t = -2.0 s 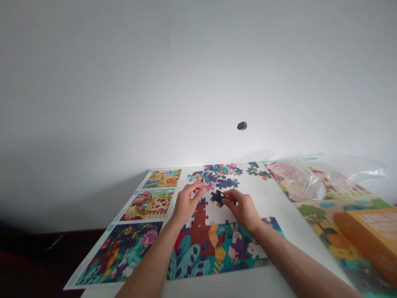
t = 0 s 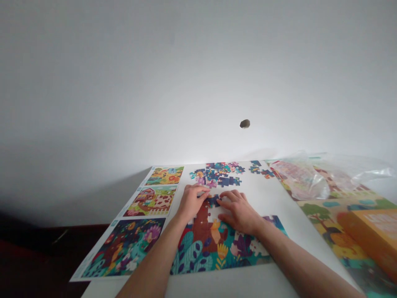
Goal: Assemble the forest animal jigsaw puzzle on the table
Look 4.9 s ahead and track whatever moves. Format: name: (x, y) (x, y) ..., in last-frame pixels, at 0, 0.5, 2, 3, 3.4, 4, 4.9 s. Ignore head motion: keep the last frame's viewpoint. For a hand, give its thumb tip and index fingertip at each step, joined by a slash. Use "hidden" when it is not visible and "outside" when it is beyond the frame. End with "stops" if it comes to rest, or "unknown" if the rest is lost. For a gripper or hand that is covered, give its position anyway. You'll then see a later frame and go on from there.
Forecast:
left hand: (208, 193)/(211, 192) (208, 195)/(208, 193) (210, 206)/(209, 196) (211, 205)/(206, 195) (212, 204)/(205, 195) (196, 191)/(195, 192) (214, 203)/(219, 200)
right hand: (220, 217)/(217, 203) (220, 217)/(215, 204) (221, 214)/(216, 203) (221, 214)/(217, 203) (221, 214)/(217, 203) (222, 214)/(218, 204) (240, 196)/(240, 199)

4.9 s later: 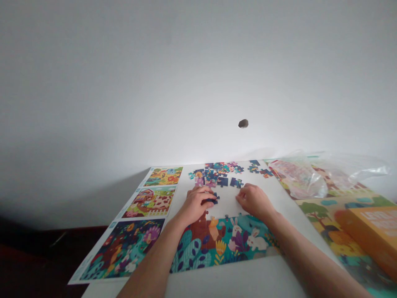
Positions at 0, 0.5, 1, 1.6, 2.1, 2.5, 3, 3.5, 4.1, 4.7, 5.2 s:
orange and navy puzzle piece: (265, 173) (265, 173) (265, 173) (258, 181) (256, 185) (255, 185) (266, 187) stops
pink flower puzzle piece: (210, 184) (210, 184) (210, 184) (210, 184) (210, 184) (210, 184) (210, 184) (226, 184) stops
purple flower puzzle piece: (199, 180) (199, 180) (199, 180) (199, 180) (199, 180) (199, 180) (203, 182) (201, 183) (201, 186) (201, 187) (204, 187)
left hand: (212, 203)/(217, 200) (213, 204)/(217, 200) (218, 221)/(219, 203) (220, 230)/(224, 219) (216, 209)/(219, 207) (205, 194)/(206, 188) (208, 195)/(208, 186) (197, 192)/(201, 183) (198, 192)/(198, 184) (197, 190)/(197, 180) (202, 191)/(205, 185)
right hand: (238, 196)/(239, 199) (244, 193)/(241, 187) (247, 190)/(246, 187) (258, 186)/(259, 183) (257, 187)/(262, 178) (256, 187)/(255, 181) (236, 194)/(232, 185) (231, 197)/(229, 188) (232, 196)/(230, 189) stops

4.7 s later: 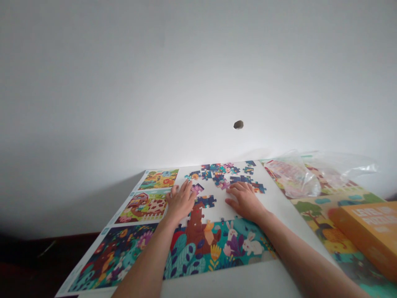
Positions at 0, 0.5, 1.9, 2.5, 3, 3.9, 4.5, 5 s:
dark blue puzzle piece: (209, 201) (209, 201) (209, 201) (209, 201) (209, 201) (209, 201) (210, 201) (214, 193)
red and navy puzzle piece: hidden hidden hidden hidden hidden (227, 189) (223, 195) (219, 197)
left hand: (193, 192)/(194, 182) (198, 193)/(201, 187) (203, 194)/(207, 192) (205, 197)/(208, 190) (204, 196)/(208, 190) (204, 199)/(209, 192) (211, 208)/(216, 199) (210, 199)/(214, 187)
right hand: (228, 200)/(226, 193) (228, 200)/(226, 193) (222, 201)/(221, 185) (225, 197)/(225, 188) (209, 179)/(210, 168) (233, 196)/(226, 181) (226, 198)/(222, 181) (220, 194)/(218, 198)

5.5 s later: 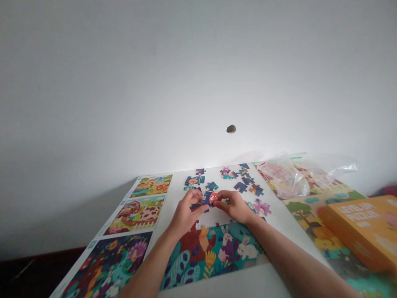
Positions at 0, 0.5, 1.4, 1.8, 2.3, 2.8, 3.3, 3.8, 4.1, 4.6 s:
dark blue puzzle piece: (207, 198) (207, 202) (204, 203) (205, 205) stops
red and navy puzzle piece: (213, 199) (213, 199) (202, 194) (198, 200) (179, 208) (175, 218) stops
left hand: (206, 204)/(203, 193) (206, 207)/(211, 194) (198, 203)/(198, 191) (199, 202)/(202, 192) (184, 212)/(183, 209) (179, 220)/(183, 216) (180, 222)/(182, 216) (179, 229)/(180, 220) (179, 234)/(180, 220) (179, 229)/(180, 217)
right hand: (215, 203)/(216, 206) (218, 194)/(216, 198) (214, 199)/(212, 199) (212, 206)/(213, 212) (211, 209)/(211, 214) stops

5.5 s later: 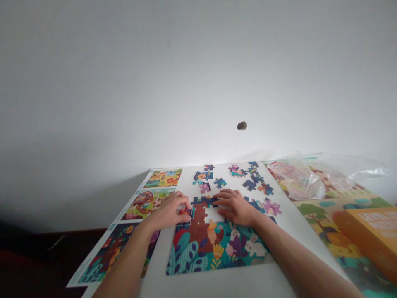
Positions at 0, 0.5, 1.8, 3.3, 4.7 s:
yellow patterned blue puzzle piece: hidden hidden hidden (239, 201) (232, 194)
left hand: (188, 218)/(188, 211) (189, 218)/(189, 209) (190, 205)/(194, 197) (199, 192)/(200, 193) (176, 196)/(187, 185)
right hand: (219, 211)/(213, 205) (219, 213)/(213, 207) (220, 213)/(212, 206) (240, 197)/(240, 190) (259, 194)/(250, 188)

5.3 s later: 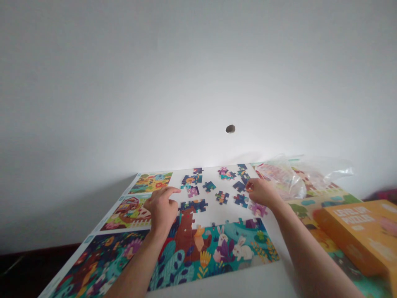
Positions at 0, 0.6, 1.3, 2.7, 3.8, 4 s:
orange and navy puzzle piece: (254, 191) (254, 191) (252, 184) (207, 204) (203, 216) (203, 216)
left hand: (168, 203)/(179, 192) (169, 204)/(181, 194) (174, 198)/(184, 193) (203, 209)/(204, 197) (200, 217)/(203, 213) (199, 221)/(202, 213)
right hand: (253, 194)/(248, 191) (260, 175)/(261, 180) (251, 185)/(255, 180) (215, 199)/(218, 206) (206, 219)/(209, 220) (206, 219)/(210, 219)

